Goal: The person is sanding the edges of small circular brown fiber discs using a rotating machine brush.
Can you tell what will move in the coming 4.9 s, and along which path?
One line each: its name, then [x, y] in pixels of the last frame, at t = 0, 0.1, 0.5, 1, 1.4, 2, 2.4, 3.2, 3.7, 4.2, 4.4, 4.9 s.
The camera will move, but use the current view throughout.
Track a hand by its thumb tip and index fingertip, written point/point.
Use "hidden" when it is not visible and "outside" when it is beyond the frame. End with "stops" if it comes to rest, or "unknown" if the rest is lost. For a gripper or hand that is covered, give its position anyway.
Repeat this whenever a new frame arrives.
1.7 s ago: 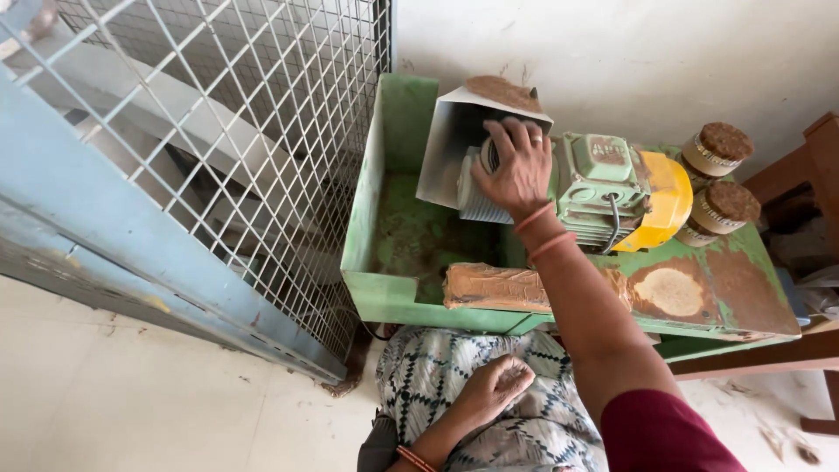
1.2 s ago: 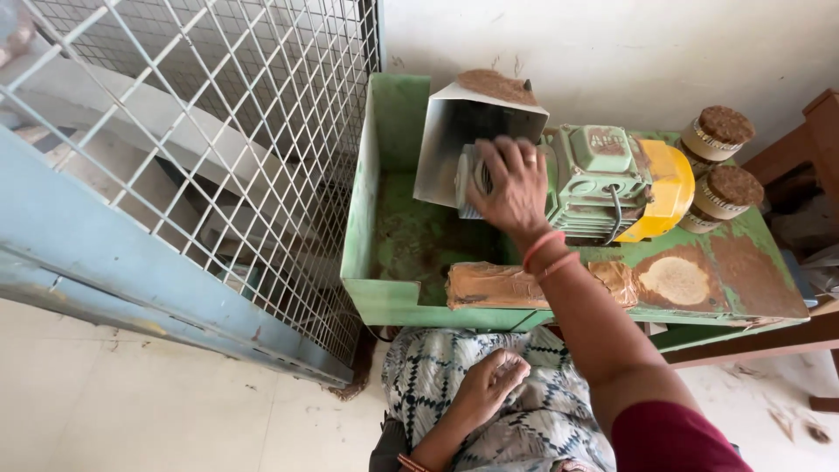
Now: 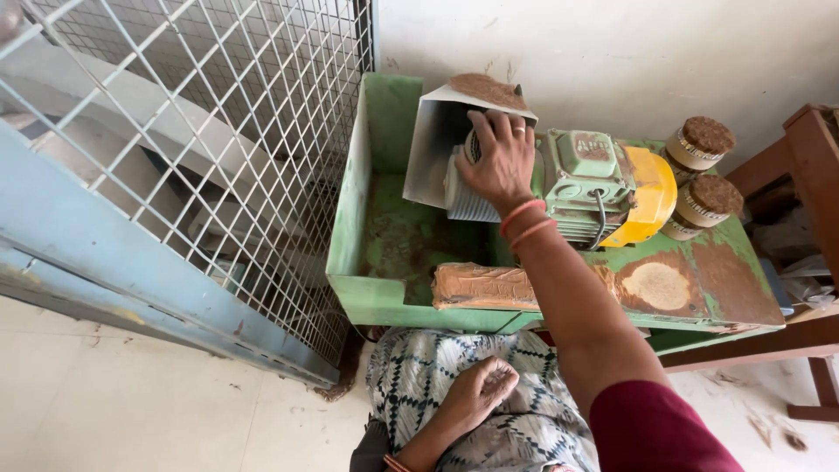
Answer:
brown fiber disc with white rim: [485, 144] [487, 137] [481, 188] [473, 213] [503, 160] [482, 146] [474, 157] [468, 144] [487, 134] [490, 161] [464, 150] [479, 148]
left hand: [514, 378]/[510, 376] [513, 377]/[509, 374] [513, 380]/[509, 379] [516, 381]/[509, 381] [512, 384]/[505, 381] [512, 387]/[504, 380] [514, 391]/[506, 383] [514, 391]/[506, 383] [514, 395]/[506, 387] [516, 399]/[508, 390] stops
right hand: [460, 155]/[471, 119] [463, 148]/[474, 111] [459, 190]/[466, 154] [451, 207]/[457, 173] [479, 171]/[489, 131] [459, 160]/[466, 120] [449, 173]/[452, 130] [444, 153]/[455, 111] [462, 144]/[474, 104] [464, 166]/[475, 129] [441, 158]/[450, 118] [456, 157]/[464, 117]

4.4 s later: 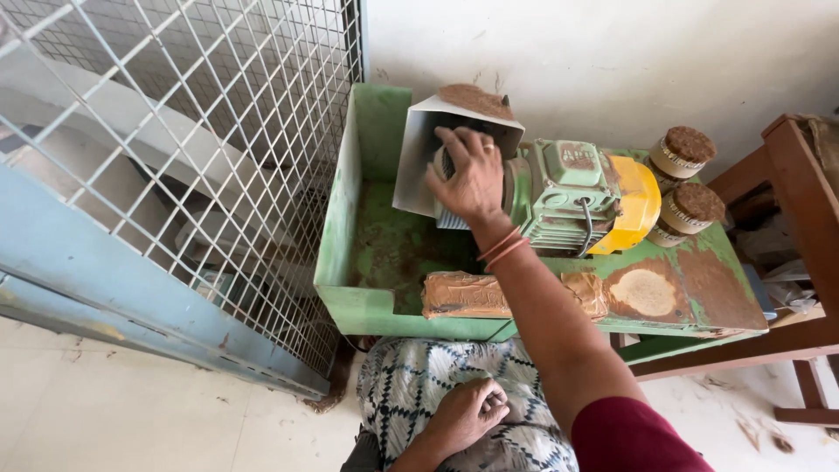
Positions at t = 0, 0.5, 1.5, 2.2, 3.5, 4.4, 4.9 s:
brown fiber disc with white rim: [455, 163] [470, 160] [474, 222] [471, 236] [668, 285] [725, 292] [725, 292]
brown fiber disc with white rim: [692, 208] [692, 208] [692, 208] [692, 208] [692, 208] [701, 211] [693, 265]
left hand: [506, 409]/[498, 399] [506, 413]/[498, 402] [510, 420]/[503, 409] [509, 410]/[503, 400] [465, 360]/[514, 351] [465, 366]/[513, 363] [461, 375]/[512, 376]
right hand: [432, 171]/[441, 132] [447, 170]/[455, 131] [452, 225]/[450, 188] [452, 244]/[454, 207] [643, 284]/[675, 249] [668, 217]/[736, 207] [736, 276]/[710, 236]

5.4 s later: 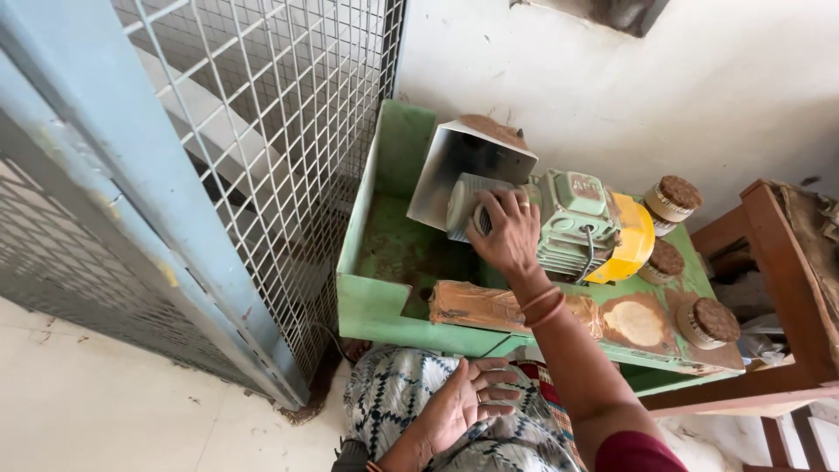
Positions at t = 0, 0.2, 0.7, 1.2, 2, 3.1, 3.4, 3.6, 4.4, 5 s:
brown fiber disc with white rim: [493, 218] [487, 161] [480, 174] [478, 209] [474, 167] [484, 192] [475, 196] [476, 227] [485, 177] [487, 185]
left hand: [457, 357]/[503, 364] [437, 342]/[475, 347] [429, 346]/[449, 350] [429, 346]/[449, 351] [428, 347]/[448, 350] [429, 347]/[448, 351] [430, 347]/[448, 351] [431, 348]/[450, 352] stops
right hand: [474, 218]/[486, 189] [466, 172]/[475, 145] [457, 182]/[467, 154] [459, 206]/[468, 178] [456, 172]/[465, 143] [461, 194]/[472, 165] [456, 197]/[467, 167] [458, 222]/[465, 191] [467, 177]/[476, 144] [469, 190]/[476, 156]

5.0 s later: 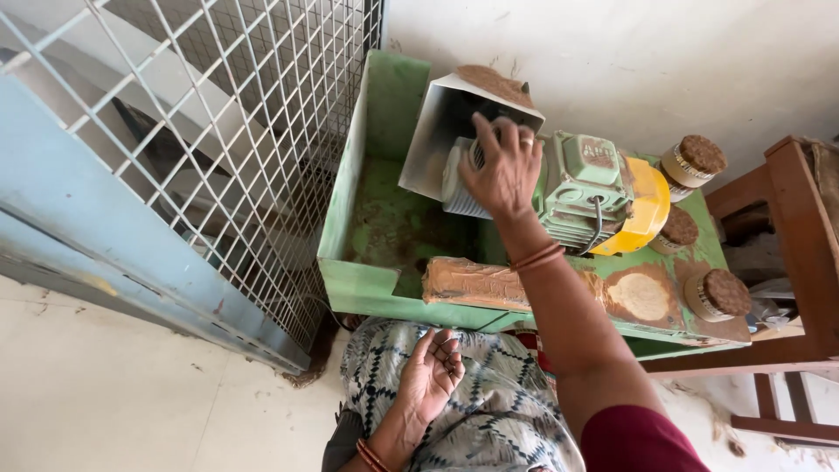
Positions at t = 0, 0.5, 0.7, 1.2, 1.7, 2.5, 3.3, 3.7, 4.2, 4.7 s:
brown fiber disc with white rim: [488, 155] [465, 215] [482, 143] [467, 206] [472, 217] [490, 163] [487, 143] [480, 197] [505, 189] [488, 144]
right hand: [467, 159]/[475, 120] [446, 212]/[447, 175] [458, 149]/[467, 111] [450, 197]/[456, 163] [453, 209]/[460, 174] [464, 166]/[476, 130] [462, 153]/[473, 114] [459, 191]/[467, 157] [483, 190]/[498, 149] [465, 150]/[482, 107]

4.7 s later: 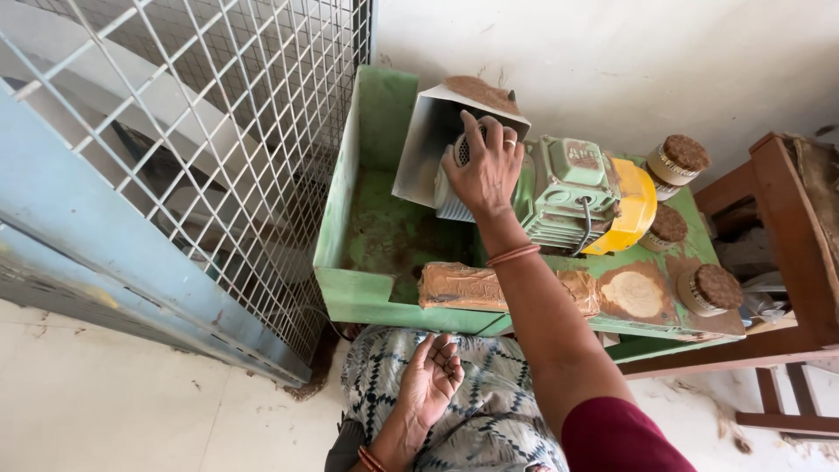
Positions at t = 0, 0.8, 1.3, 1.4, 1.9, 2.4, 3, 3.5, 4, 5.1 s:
brown fiber disc with white rim: [473, 151] [477, 211] [476, 174] [474, 207] [477, 169] [474, 335] [600, 311] [672, 269] [661, 288] [671, 282]
left hand: [430, 338]/[445, 341] [432, 339]/[448, 341] [432, 338]/[448, 340] [434, 338]/[450, 341] [434, 336]/[449, 339] [430, 335]/[466, 326] [459, 352]/[514, 337] [469, 346]/[515, 330] stops
right hand: [451, 157]/[465, 115] [460, 203]/[466, 170] [458, 179]/[464, 141] [453, 205]/[458, 166] [457, 173]/[466, 136] [489, 302]/[455, 280] [578, 332]/[612, 280] [649, 269]/[688, 240] [643, 283]/[674, 250] [644, 286]/[669, 252]

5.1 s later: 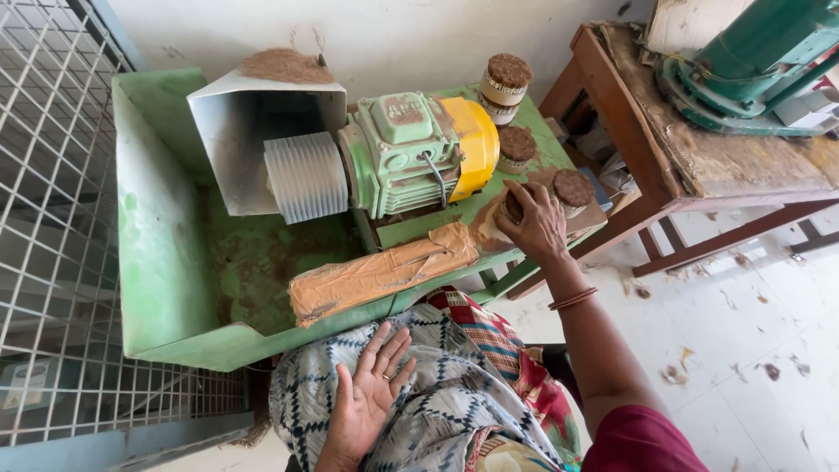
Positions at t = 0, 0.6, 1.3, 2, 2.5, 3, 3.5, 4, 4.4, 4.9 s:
brown fiber disc with white rim: [519, 208] [554, 186] [577, 181] stops
brown fiber disc with white rim: [514, 149] [514, 149] [514, 149] [525, 215] [483, 213] [312, 216] [286, 203] [272, 160] [274, 164] [283, 238]
left hand: [336, 360]/[388, 324] [336, 362]/[389, 327] [337, 361]/[392, 328] [334, 372]/[389, 337] [325, 376]/[383, 343] [316, 367]/[373, 337] [304, 366]/[360, 338] [307, 363]/[356, 341] stops
right hand: [497, 223]/[506, 183] [523, 193]/[544, 156] [519, 214]/[522, 177] [523, 234]/[528, 201] [517, 221]/[476, 184] [297, 225]/[299, 190] [266, 214]/[256, 183] [248, 174]/[240, 145] [249, 181]/[238, 149] [260, 237]/[247, 212]

